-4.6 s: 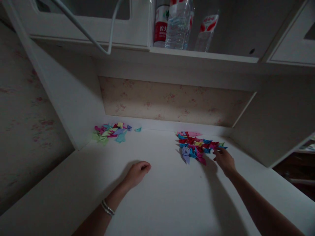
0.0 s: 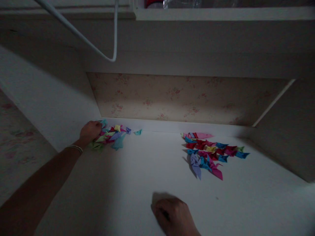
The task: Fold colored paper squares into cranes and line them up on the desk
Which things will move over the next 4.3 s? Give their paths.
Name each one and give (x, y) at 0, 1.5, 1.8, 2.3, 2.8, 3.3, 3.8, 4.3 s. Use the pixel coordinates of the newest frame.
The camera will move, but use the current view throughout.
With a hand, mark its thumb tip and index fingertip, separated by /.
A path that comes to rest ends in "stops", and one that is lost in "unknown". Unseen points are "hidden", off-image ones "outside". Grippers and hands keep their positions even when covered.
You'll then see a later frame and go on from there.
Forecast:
light teal paper crane: (103, 123) (167, 224) (164, 226) (165, 226) (164, 226) (165, 232) (163, 234) (164, 234)
left hand: (103, 125)/(102, 127) (161, 196)/(160, 195) (160, 197)/(161, 196) (160, 198)/(161, 201) (160, 197)/(161, 199) (160, 197)/(161, 198) (159, 195)/(160, 195) (160, 195)/(160, 194)
right hand: (160, 210)/(157, 216) (169, 203)/(168, 193) (167, 205)/(166, 194) (167, 205)/(165, 195) (169, 201)/(166, 193) (169, 204)/(166, 196) (167, 208)/(165, 195) (167, 208)/(165, 196)

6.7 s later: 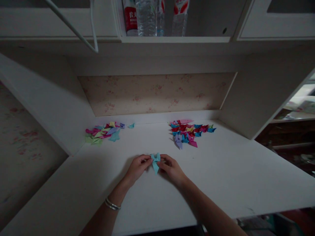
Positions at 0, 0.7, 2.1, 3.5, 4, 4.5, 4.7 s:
light teal paper crane: (156, 161) (155, 161) (174, 140) (199, 138) (199, 138) stops
left hand: (153, 159)/(154, 160) (151, 156)/(152, 158) (172, 137)/(172, 137) (197, 135)/(199, 135) (199, 136)/(197, 135) stops
right hand: (158, 163)/(156, 158) (158, 163)/(156, 159) (161, 160)/(158, 168) (160, 168)/(155, 167) stops

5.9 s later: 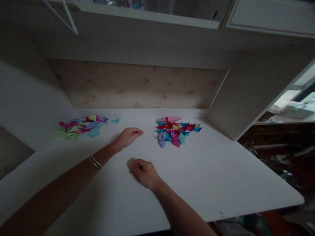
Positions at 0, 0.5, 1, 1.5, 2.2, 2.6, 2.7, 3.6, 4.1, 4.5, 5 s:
small light teal paper crane: (115, 121) (115, 121) (115, 121) (115, 120) (124, 132) (125, 143) stops
left hand: (144, 133)/(144, 135) (126, 150)/(127, 155) (125, 149)/(126, 154) (125, 152)/(128, 154) (116, 139)/(120, 144) (119, 142)/(119, 148) (120, 142)/(120, 148) (122, 144)/(123, 149) (120, 146)/(120, 150) stops
right hand: (134, 167)/(131, 169) (133, 159)/(133, 165) (124, 142)/(124, 144) (118, 122)/(115, 118) (125, 132)/(126, 132) (128, 141)/(127, 141) (129, 141)/(127, 141) (130, 138)/(132, 136) (128, 140)/(129, 141) stops

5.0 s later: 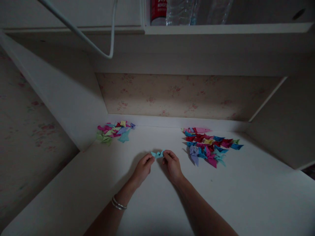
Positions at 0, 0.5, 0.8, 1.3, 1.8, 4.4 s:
small light teal paper crane: (157, 154) (159, 155) (159, 154) (158, 154) (158, 154) (221, 150)
right hand: (164, 152)/(163, 154) (165, 151)/(164, 153) (165, 151)/(164, 153) (164, 151)/(163, 153) (164, 151)/(162, 154) (223, 150)/(225, 149)

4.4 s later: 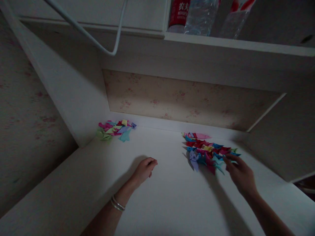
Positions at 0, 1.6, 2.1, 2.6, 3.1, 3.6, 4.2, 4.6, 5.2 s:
flat pointed teal folded paper: (125, 136) (125, 136) (125, 136) (127, 134) (126, 135) (127, 139) (163, 166) (165, 163) (164, 162)
left hand: (157, 162)/(157, 166) (158, 163)/(159, 166) (153, 159)/(154, 161) (126, 136)/(123, 137) (125, 141)/(123, 142) (127, 143)/(127, 145) (157, 173)/(157, 172) (155, 164)/(156, 166) (157, 165)/(156, 169)
right hand: (224, 158)/(225, 157) (157, 178)/(152, 181) (157, 179)/(152, 182) (157, 177)/(153, 181) (158, 177)/(154, 181) (158, 176)/(154, 180) (169, 164)/(167, 169) (170, 161)/(167, 170) (169, 162)/(167, 175)

